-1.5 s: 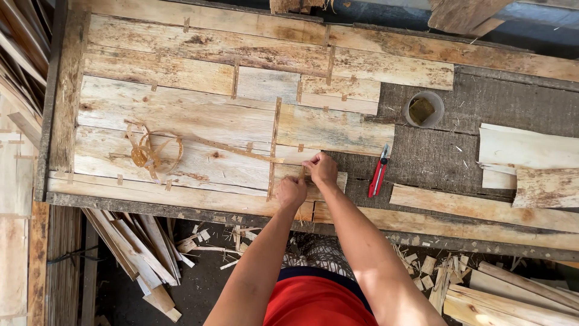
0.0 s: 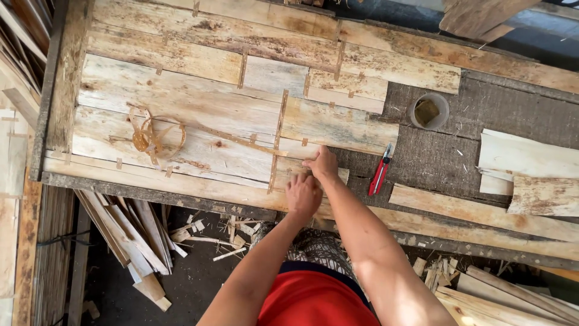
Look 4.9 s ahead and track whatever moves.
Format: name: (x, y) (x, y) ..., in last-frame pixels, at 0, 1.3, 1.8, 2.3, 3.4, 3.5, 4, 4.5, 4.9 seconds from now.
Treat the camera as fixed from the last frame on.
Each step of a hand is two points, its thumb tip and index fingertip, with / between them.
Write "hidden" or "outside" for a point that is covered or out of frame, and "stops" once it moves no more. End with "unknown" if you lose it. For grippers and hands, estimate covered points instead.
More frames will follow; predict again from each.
short strip of brown paper tape: (293, 158) (295, 158) (306, 175) (316, 183) (288, 157) (288, 152) (292, 163) stops
left hand: (315, 189)/(312, 185) (301, 185)/(298, 182) (303, 178)/(302, 175) (309, 183)/(308, 168) (289, 161)/(284, 155) (289, 158)/(284, 152) (294, 169)/(290, 162) stops
right hand: (302, 163)/(316, 157) (305, 159)/(317, 162) (311, 182)/(310, 177) (324, 190)/(323, 186) (288, 211)/(289, 210) (284, 227)/(277, 228) (333, 166)/(337, 164) (334, 163)/(337, 162) (330, 160)/(336, 156)

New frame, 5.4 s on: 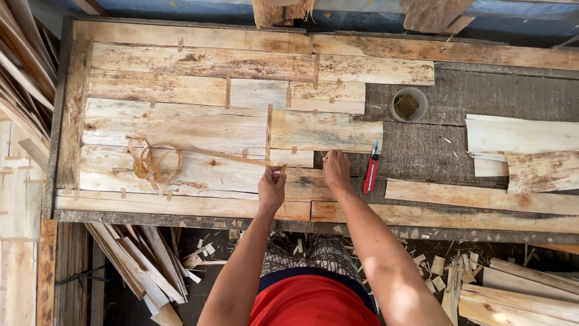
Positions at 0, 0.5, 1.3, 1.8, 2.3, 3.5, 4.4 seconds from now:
short strip of brown paper tape: (281, 169) (290, 179) (355, 157) (391, 131) (396, 105) (384, 122) (379, 134)
left hand: (284, 175)/(280, 169) (290, 158)/(285, 153) (361, 156)/(354, 138) (380, 143)/(379, 148) (389, 119)/(380, 126) (385, 130)/(377, 145) (382, 147)/(372, 160)
right hand: (323, 159)/(327, 158) (283, 236)/(287, 224) (363, 151)/(359, 153) (391, 131)/(397, 125) (399, 112)/(423, 105) (383, 114)/(405, 113) (388, 124)/(385, 128)

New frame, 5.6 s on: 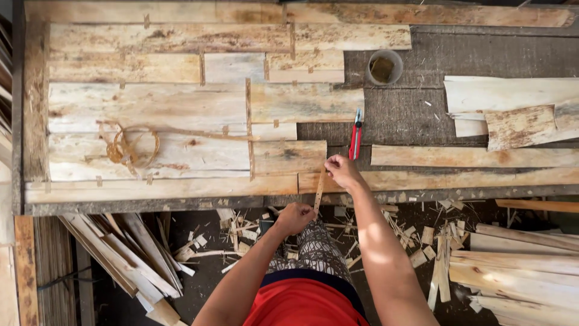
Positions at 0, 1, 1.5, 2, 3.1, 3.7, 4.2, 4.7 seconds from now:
short strip of brown paper tape: (319, 191) (305, 194) (306, 192) (303, 193) (303, 191) (300, 191) stops
left hand: (315, 212)/(311, 215) (304, 217)/(300, 220) (306, 214)/(301, 217) (303, 214)/(302, 218) (308, 213)/(292, 223) (289, 193)/(294, 172) (287, 193)/(294, 174) (283, 193)/(293, 175)
right hand: (326, 164)/(326, 164) (306, 169)/(309, 169) (306, 165)/(308, 165) (303, 165)/(305, 165) (303, 165)/(307, 163) (305, 161)/(306, 159) (298, 165)/(306, 163) (297, 170)/(306, 163)

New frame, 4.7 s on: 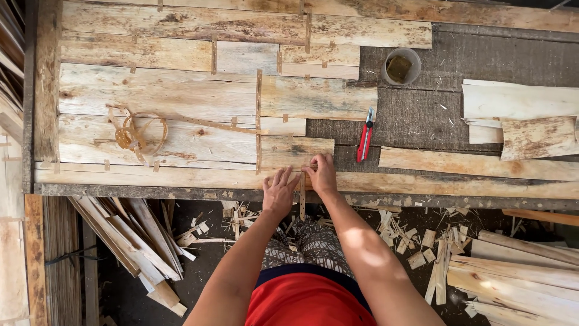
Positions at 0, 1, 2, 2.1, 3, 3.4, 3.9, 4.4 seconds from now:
left hand: (287, 192)/(299, 174) (284, 196)/(303, 171) (281, 198)/(306, 183) (279, 199)/(305, 187) (286, 196)/(301, 179) (285, 196)/(300, 180) (302, 184)/(300, 180) (305, 182)/(296, 172)
right hand: (303, 168)/(313, 163) (303, 166)/(313, 167) (301, 166)/(314, 166) (300, 166)/(314, 166) (301, 188)/(317, 178) (299, 189)/(316, 172) (306, 179)/(316, 172) (302, 194)/(316, 174)

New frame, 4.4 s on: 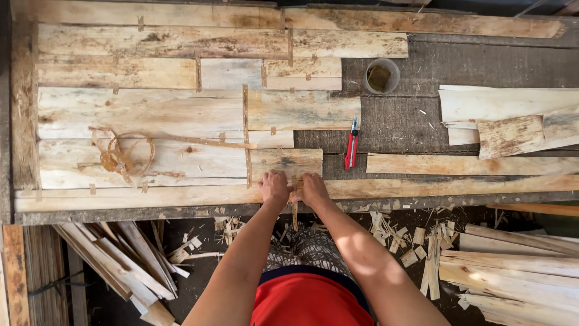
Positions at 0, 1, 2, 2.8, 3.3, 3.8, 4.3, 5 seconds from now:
short strip of brown paper tape: (295, 204) (295, 203) (294, 203) (298, 197) (296, 186) (297, 190) (294, 186) (296, 191)
left hand: (294, 190)/(285, 180) (295, 191)/(283, 180) (294, 190)/(283, 177) (301, 217)/(288, 226) (341, 235)/(335, 213) (289, 190)/(285, 193) (291, 184)/(286, 182) (287, 185)/(285, 182)
right hand: (292, 202)/(305, 180) (296, 179)/(308, 176) (295, 193)/(306, 186) (295, 200)/(309, 174) (292, 200)/(305, 178) (298, 200)/(308, 178) (295, 191)/(304, 183) (291, 183)/(312, 172)

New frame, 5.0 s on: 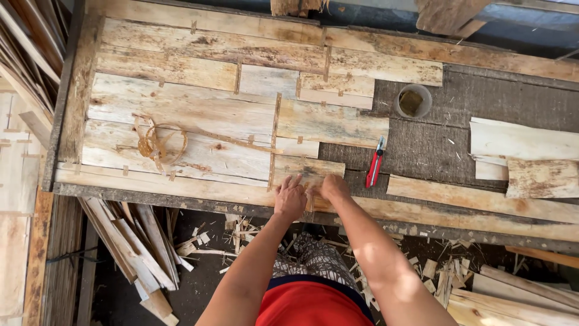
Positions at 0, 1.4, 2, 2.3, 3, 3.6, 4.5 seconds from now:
red utility knife: (375, 165) (375, 165) (375, 165) (375, 165) (373, 169) (339, 157) (339, 130)
left hand: (303, 195)/(301, 192) (308, 195)/(305, 193) (309, 194)/(305, 194) (305, 191)/(301, 191) (295, 146)/(289, 142) (306, 138)/(300, 143) (342, 133)/(343, 136)
right hand: (307, 194)/(330, 186) (311, 212)/(322, 190) (314, 203)/(320, 191) (323, 188)/(322, 188) (364, 174)/(380, 170) (332, 165)/(343, 161) (418, 119)/(420, 119)

